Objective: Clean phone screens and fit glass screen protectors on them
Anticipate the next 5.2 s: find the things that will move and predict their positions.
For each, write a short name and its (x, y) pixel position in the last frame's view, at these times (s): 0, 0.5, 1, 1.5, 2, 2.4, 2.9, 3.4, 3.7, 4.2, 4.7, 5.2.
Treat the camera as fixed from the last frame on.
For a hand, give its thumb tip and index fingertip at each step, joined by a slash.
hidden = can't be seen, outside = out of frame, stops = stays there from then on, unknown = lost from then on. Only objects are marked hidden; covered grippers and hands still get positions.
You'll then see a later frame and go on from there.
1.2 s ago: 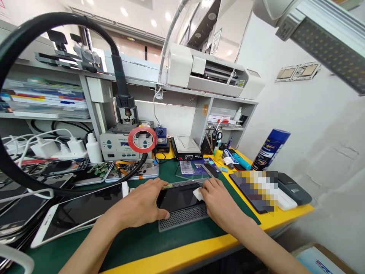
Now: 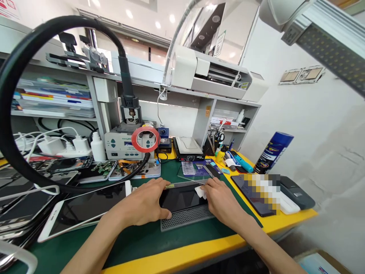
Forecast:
white cleaning wipe: (200, 192) (200, 197) (197, 196) (181, 191) (197, 189) (196, 190) (194, 186) (205, 181) (197, 180) (180, 191) (163, 191) (163, 192)
left hand: (172, 213)/(171, 185) (172, 213)/(170, 185) (172, 213)/(170, 185) (171, 214)/(167, 188) (171, 216)/(165, 183) (171, 218)/(164, 186) (171, 217)/(165, 185) (170, 216)/(164, 185) (171, 216)/(165, 185) (164, 217)/(163, 184) (163, 218)/(164, 184) (161, 218)/(164, 190)
right hand: (209, 192)/(203, 193) (211, 200)/(203, 196) (207, 200)/(200, 195) (186, 200)/(184, 194) (203, 198)/(198, 192) (201, 190)/(194, 182) (196, 186)/(195, 189) (205, 171)/(203, 175) (200, 179)/(197, 179) (181, 205)/(176, 192) (167, 206)/(159, 194) (164, 213)/(155, 196)

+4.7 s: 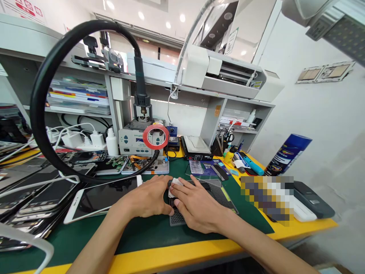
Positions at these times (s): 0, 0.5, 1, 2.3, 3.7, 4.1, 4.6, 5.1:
white cleaning wipe: (173, 187) (174, 188) (184, 194) (215, 204) (189, 212) (179, 214) (176, 198) (175, 194)
left hand: (173, 213)/(173, 181) (172, 212)/(173, 186) (165, 199)/(174, 191) (177, 212)/(176, 187) (176, 206)/(178, 184) (171, 196)/(180, 194) (170, 194)/(177, 193) (169, 193)/(177, 193)
right hand: (178, 202)/(169, 190) (175, 208)/(166, 191) (184, 217)/(174, 200) (216, 202)/(211, 203) (193, 206)/(193, 210) (176, 209)/(189, 213) (179, 196)/(177, 199) (178, 216)/(172, 194)

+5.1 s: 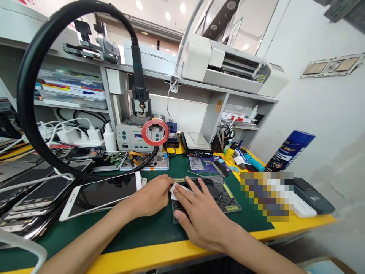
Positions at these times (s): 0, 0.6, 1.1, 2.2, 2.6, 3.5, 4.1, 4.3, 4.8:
white cleaning wipe: (174, 190) (180, 184) (209, 185) (211, 196) (177, 196) (167, 212) (211, 203) (213, 205) (213, 205)
blue spray can: (288, 153) (288, 153) (288, 153) (288, 153) (288, 153) (288, 153) (288, 153) (287, 158) (307, 146)
blue spray can cap: (302, 138) (302, 138) (302, 138) (302, 138) (302, 138) (302, 138) (302, 138) (304, 137) (351, 137)
left hand: (168, 190)/(176, 189) (176, 196)/(181, 180) (185, 205)/(183, 175) (184, 208)/(184, 178) (183, 207)/(184, 178) (173, 197)/(183, 179) (171, 193)/(180, 179) (173, 192)/(181, 178) (175, 185)/(180, 174)
right hand: (178, 213)/(171, 190) (186, 199)/(179, 184) (211, 208)/(205, 181) (217, 220)/(207, 197) (176, 228)/(177, 196) (160, 248)/(165, 208) (228, 201)/(230, 174) (291, 135)/(328, 122) (331, 125)/(362, 122)

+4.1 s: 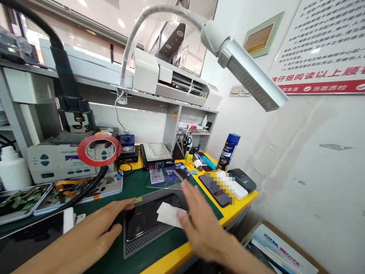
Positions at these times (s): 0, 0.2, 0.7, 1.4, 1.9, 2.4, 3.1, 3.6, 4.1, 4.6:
blue spray can: (227, 154) (227, 155) (237, 144) (119, 194) (119, 186) (109, 182) (110, 183) (109, 180) (130, 162) (137, 167)
blue spray can cap: (233, 139) (233, 138) (255, 136) (127, 144) (125, 144) (108, 141) (109, 141) (108, 139) (119, 124) (137, 134)
clear glass screen protector: (164, 180) (164, 180) (164, 180) (166, 181) (167, 181) (168, 182) (170, 184) (173, 179) stops
left hand: (121, 221)/(135, 199) (124, 218)/(136, 198) (124, 210)/(134, 194) (133, 198)/(125, 175) (130, 193)/(116, 172) (123, 188)/(108, 172) (122, 189)/(108, 173) (120, 187)/(107, 171) (142, 168)/(129, 159) (153, 156)/(139, 149)
right hand: (182, 208)/(183, 181) (226, 137)/(243, 127) (245, 129)/(257, 126) (96, 164)/(130, 117) (158, 190)/(158, 166) (161, 191)/(160, 172) (162, 195)/(163, 176) (145, 158)/(149, 148) (98, 132)/(117, 119) (126, 135)/(131, 126)

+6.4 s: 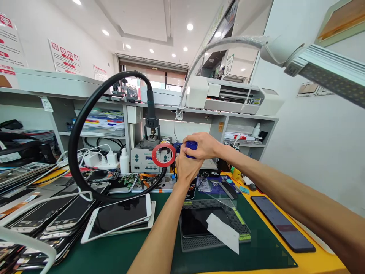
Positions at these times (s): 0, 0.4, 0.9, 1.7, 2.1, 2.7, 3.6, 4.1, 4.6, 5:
blue spray can cap: (191, 145) (196, 154) (190, 150) (191, 148) (192, 149) (192, 153) (190, 152) (191, 152) (191, 150) (194, 115)
right hand: (185, 149)/(183, 146) (180, 146)/(193, 148) (185, 145)/(189, 149) (185, 144)/(190, 146) (185, 146)/(187, 146) (182, 142)/(186, 144) (182, 143)/(186, 144) (184, 143)/(188, 147) (183, 146)/(187, 149) (185, 107)/(187, 115)

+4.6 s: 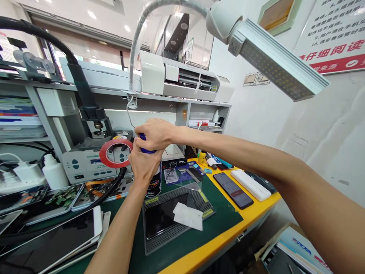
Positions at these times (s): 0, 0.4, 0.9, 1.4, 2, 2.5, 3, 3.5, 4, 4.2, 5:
white cleaning wipe: (188, 216) (188, 216) (188, 216) (188, 216) (189, 216) (180, 201) (176, 199) (178, 201) (179, 196) (179, 195) (184, 193)
blue spray can: (151, 174) (151, 169) (151, 168) (151, 169) (152, 168) (153, 162) stops
blue spray can cap: (146, 143) (140, 99) (227, 148) (239, 164) stops
left hand: (163, 144)/(146, 137) (162, 142)/(148, 140) (162, 144)/(148, 141) (163, 144)/(147, 141) (163, 148)/(140, 136) (178, 178)/(174, 185) (177, 187)/(170, 197) (178, 193)/(170, 199) (175, 190)/(169, 202) (174, 187)/(171, 199) (175, 187)/(174, 192)
right hand: (136, 140)/(144, 143) (127, 88)/(136, 100) (220, 145)/(223, 144) (230, 157)/(233, 154) (190, 214)/(192, 211) (182, 196)/(183, 194) (180, 195)/(176, 189) (182, 201)/(182, 199) (184, 193)/(182, 195) (184, 194)/(185, 193) (185, 188)/(187, 187)

